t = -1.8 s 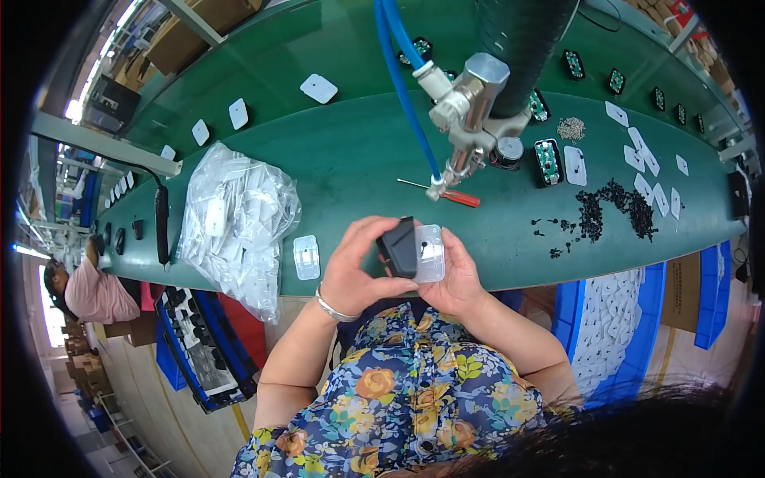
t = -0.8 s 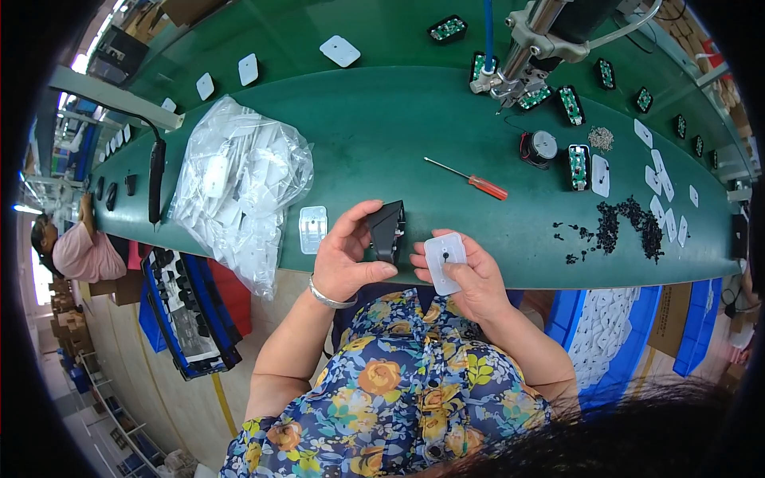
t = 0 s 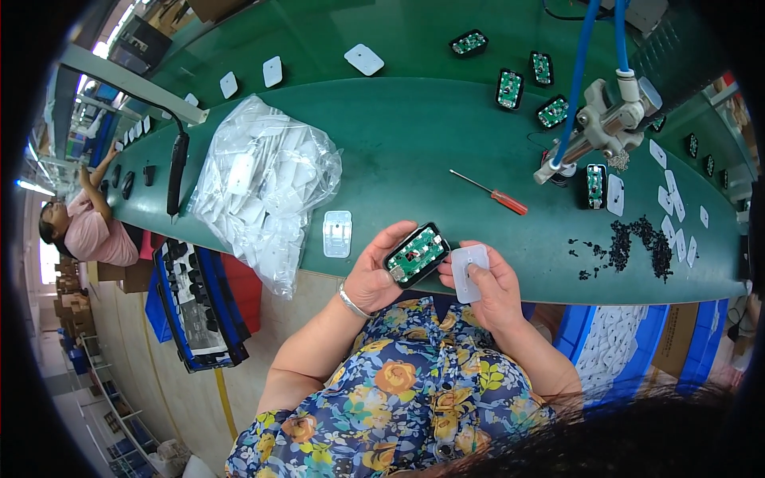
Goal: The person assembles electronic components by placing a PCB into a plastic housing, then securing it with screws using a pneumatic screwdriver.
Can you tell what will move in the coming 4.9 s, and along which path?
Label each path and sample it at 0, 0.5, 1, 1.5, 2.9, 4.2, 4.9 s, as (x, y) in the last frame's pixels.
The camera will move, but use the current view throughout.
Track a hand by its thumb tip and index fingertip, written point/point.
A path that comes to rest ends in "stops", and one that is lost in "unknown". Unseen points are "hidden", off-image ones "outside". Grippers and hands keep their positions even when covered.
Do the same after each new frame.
black plastic housing with green PCB: (416, 255) (414, 253) (423, 262) (428, 273) (423, 282) (430, 271) (424, 291)
white plastic cover plate: (471, 272) (470, 270) (478, 267) (476, 268) hidden hidden (453, 236)
left hand: (395, 276)/(420, 220) (403, 255)/(419, 219) (422, 256)/(431, 229) (434, 269)/(441, 242) (425, 270)/(436, 254) (428, 268)/(437, 238) (426, 305)/(431, 267)

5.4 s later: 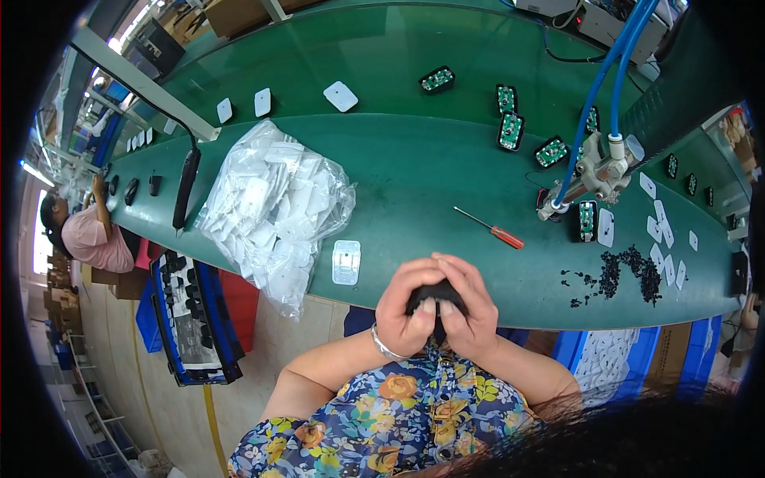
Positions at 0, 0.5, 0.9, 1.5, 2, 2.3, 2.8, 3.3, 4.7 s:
black plastic housing with green PCB: (436, 301) (437, 282) (439, 283) (439, 283) (437, 278) (436, 280) (436, 281) (436, 281) (417, 278)
left hand: (439, 305)/(444, 277) (434, 275)/(445, 255) (427, 274)/(445, 252) (434, 281)/(446, 255) (433, 273)/(446, 251) (427, 277)/(441, 247) (420, 267)/(436, 247) (420, 267)/(435, 248) (429, 292)/(415, 265)
right hand: (450, 304)/(448, 266) (454, 278)/(449, 252) (451, 289)/(451, 257) (453, 287)/(450, 258) (456, 281)/(451, 256) (449, 296)/(453, 252) (447, 302)/(451, 251) (440, 300)/(449, 252) (480, 303)/(480, 271)

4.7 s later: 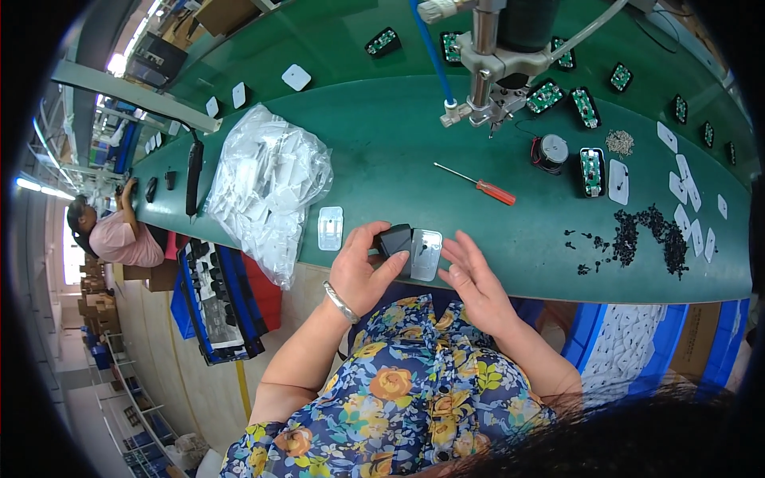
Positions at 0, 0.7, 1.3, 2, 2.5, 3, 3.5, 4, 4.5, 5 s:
black plastic housing with green PCB: (393, 241) (429, 262) (430, 263) (432, 263) (434, 261) (434, 265) (434, 263) (429, 268) (422, 263) (410, 256)
left hand: (407, 256)/(392, 228) (412, 262)/(421, 225) (412, 260)/(426, 223) (414, 258)/(428, 231) (422, 262)/(432, 234) (427, 273)/(432, 234) (420, 265)/(430, 235) (427, 265)/(433, 240) (424, 256)/(427, 234) (409, 244)/(415, 224)
right hand: (462, 267)/(466, 233) (454, 263)/(452, 229) (455, 282)/(460, 270) (455, 282)/(462, 273) (457, 279)/(467, 266) (454, 280)/(459, 264) (458, 263)/(472, 235) (444, 271)/(441, 243) (441, 261)/(436, 230) (437, 254)/(430, 217)

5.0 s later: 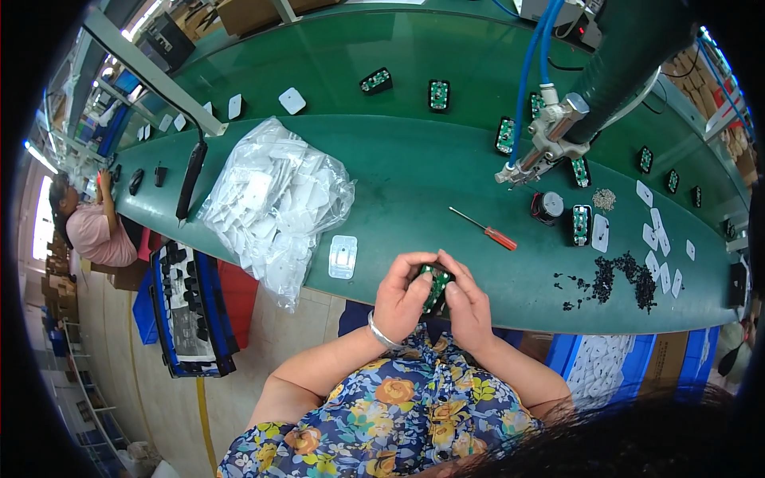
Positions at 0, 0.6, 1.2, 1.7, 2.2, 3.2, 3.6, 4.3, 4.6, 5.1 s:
black plastic housing with green PCB: (434, 288) (431, 285) (403, 230) (358, 149) stops
black plastic housing with green PCB: (375, 81) (375, 81) (375, 81) (375, 81) (372, 79) (375, 282) (377, 281) (372, 278) (377, 279) (408, 276)
left hand: (434, 277)/(439, 259) (427, 286)/(436, 259) (408, 221)/(408, 199) (364, 141)/(351, 133) (378, 92)/(368, 73) (356, 262)/(386, 252) (374, 273)/(390, 259) (370, 272)/(380, 252) (377, 275)/(383, 255) (425, 291)/(408, 254)
right hand: (456, 288)/(451, 255) (446, 290)/(446, 256) (453, 273)/(456, 238) (529, 286)/(530, 265) (521, 302)/(519, 289) (434, 309)/(454, 260) (430, 308)/(450, 264) (434, 307)/(439, 280) (433, 306)/(440, 278) (460, 296)/(478, 268)

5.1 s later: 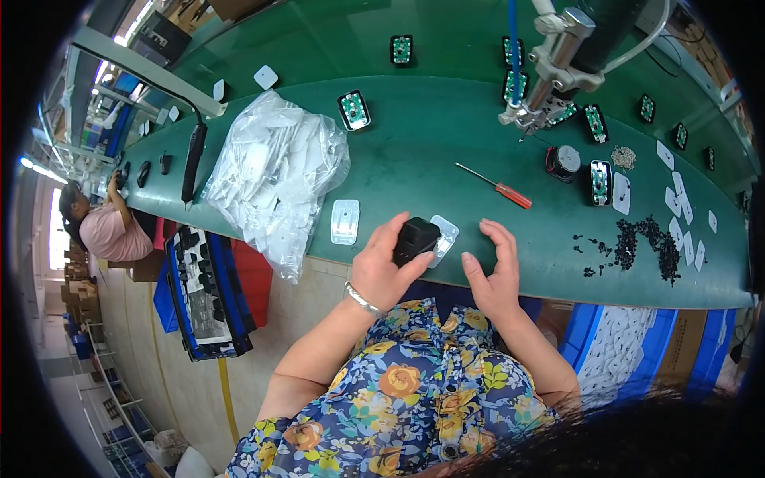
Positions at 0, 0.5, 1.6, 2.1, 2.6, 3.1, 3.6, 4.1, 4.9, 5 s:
white plastic cover plate: (443, 239) (443, 239) hidden hidden hidden hidden (453, 242) (456, 266) (452, 257) (459, 259)
black plastic housing with green PCB: (415, 240) (441, 235) (443, 234) (449, 229) (449, 227) (431, 262) (443, 255) (439, 269) (436, 262) (444, 262)
pneumatic screwdriver with blue hoses: (576, 54) (576, 54) (576, 54) (576, 54) (576, 54) (576, 54) (576, 54) (576, 54) (659, 89) (660, 128)
left hand: (431, 255)/(411, 216) (449, 252)/(436, 213) (451, 255)/(452, 215) (455, 250)/(459, 210) (455, 248)/(459, 207) (418, 289)/(429, 238) (444, 249)/(461, 244) (453, 266)/(453, 205) (445, 250)/(452, 230) (451, 252)/(458, 230)
right hand: (469, 260)/(488, 229) (487, 254)/(499, 230) (488, 252)/(497, 231) (494, 249)/(498, 229) (496, 242)/(495, 226) (494, 247)/(489, 230) (455, 240)/(454, 208) (463, 250)/(457, 217) unknown

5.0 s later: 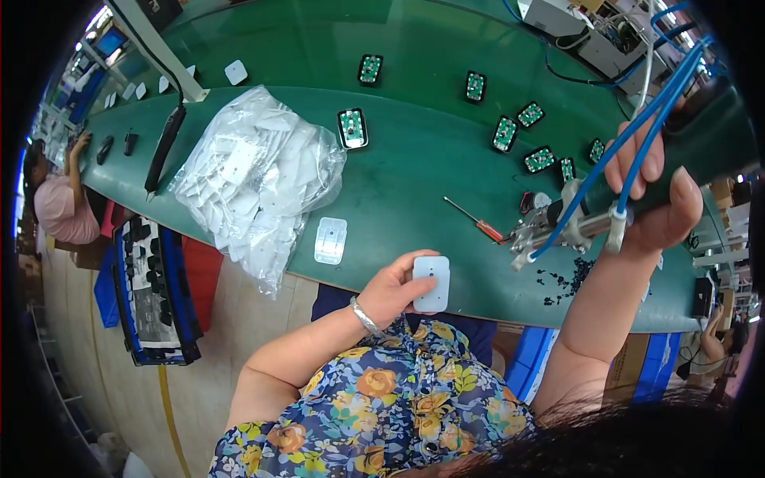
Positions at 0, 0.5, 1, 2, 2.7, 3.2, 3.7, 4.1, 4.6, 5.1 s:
white plastic cover plate: (430, 283) (448, 287) (454, 288) (453, 266) (445, 253) (465, 268) (464, 269) (435, 239) (319, 89) hidden
black plastic housing with green PCB: (427, 288) (442, 291) (446, 291) (447, 269) (440, 257) (459, 272) (458, 273) (430, 243) (308, 85) hidden
pneumatic screwdriver with blue hoses: (628, 194) (604, 234) (598, 236) (604, 250) (621, 244) (604, 257) (598, 262) (646, 267) (654, 202) (656, 169)
left hand: (434, 280)/(438, 259) (457, 285)/(462, 263) (463, 286)/(468, 263) (450, 261)/(457, 249) (444, 252)/(447, 235) (467, 263)/(471, 255) (468, 266)/(469, 256) (439, 237)/(438, 218) (334, 85)/(321, 72) (321, 62)/(299, 55)
right hand: (692, 185)/(654, 83) (710, 235)/(655, 88) (710, 259)/(662, 91) (716, 268)/(678, 153) (714, 240)/(684, 136) (722, 283)/(682, 171) (704, 298)/(685, 169) (742, 289)/(722, 160) (703, 237)/(689, 154) (658, 273)/(670, 242)

